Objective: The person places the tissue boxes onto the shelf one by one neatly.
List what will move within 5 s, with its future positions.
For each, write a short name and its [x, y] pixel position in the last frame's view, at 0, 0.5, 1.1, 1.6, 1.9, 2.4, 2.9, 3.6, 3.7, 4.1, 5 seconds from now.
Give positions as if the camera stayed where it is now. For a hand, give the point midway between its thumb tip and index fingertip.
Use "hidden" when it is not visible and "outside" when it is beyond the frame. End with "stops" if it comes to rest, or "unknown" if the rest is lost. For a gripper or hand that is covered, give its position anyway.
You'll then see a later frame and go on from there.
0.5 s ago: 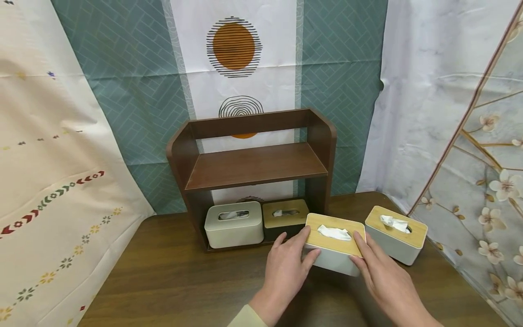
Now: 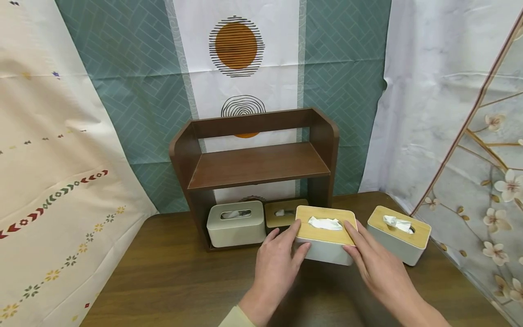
white tissue box with wooden lid: [325, 233] [316, 222] [307, 202] [299, 186] [295, 177] [291, 165] [288, 157] [285, 155] stops
left hand: [303, 233] [294, 224] [284, 206] [275, 190] [272, 181] [268, 166] [266, 156] stops
right hand: [342, 237] [334, 223] [325, 202] [318, 184] [314, 173] [309, 158] [304, 148] [301, 146] [301, 145] [302, 144] [307, 145]

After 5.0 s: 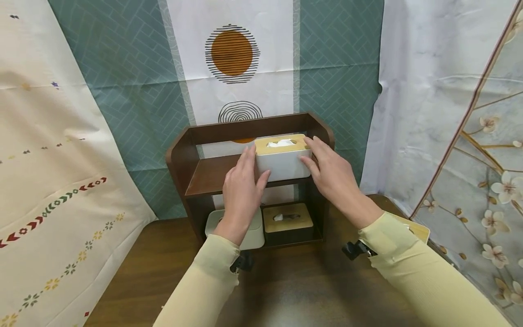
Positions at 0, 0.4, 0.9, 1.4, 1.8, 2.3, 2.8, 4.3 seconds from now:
white tissue box with wooden lid: [415, 229] [415, 229] [415, 229] [415, 229] [415, 229] [415, 229] [415, 229] [377, 231]
left hand: [260, 159] [279, 179] [326, 221] [345, 229] [359, 231] [371, 228] [375, 232] [374, 241]
right hand: [302, 150] [313, 174] [345, 218] [375, 238] [391, 246] [402, 249] [405, 252] [402, 255]

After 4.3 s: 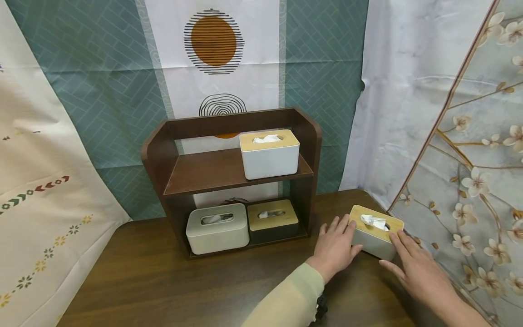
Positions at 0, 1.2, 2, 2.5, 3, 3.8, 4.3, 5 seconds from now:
white tissue box with wooden lid: [375, 232] [374, 233] [374, 234] [373, 236] [366, 238] [347, 239] [328, 241] [298, 243]
left hand: [358, 235] [355, 231] [356, 232] [354, 233] [345, 234] [324, 235] [302, 239] [269, 243]
right hand: [384, 248] [388, 240] [389, 239] [389, 239] [381, 239] [362, 239] [340, 239] [309, 240]

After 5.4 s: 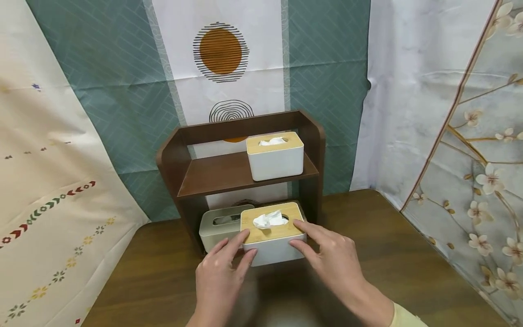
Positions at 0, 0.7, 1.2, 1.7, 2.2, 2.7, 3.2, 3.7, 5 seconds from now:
white tissue box with wooden lid: [274, 233] [237, 225] [219, 207] [214, 195] [211, 185] [210, 177] [210, 175] [209, 173] [210, 167]
left hand: [249, 242] [211, 238] [191, 221] [185, 204] [183, 192] [182, 182] [182, 177] [182, 172] [192, 176]
right hand: [290, 234] [257, 224] [239, 207] [235, 193] [231, 182] [227, 173] [225, 169] [223, 166] [225, 171]

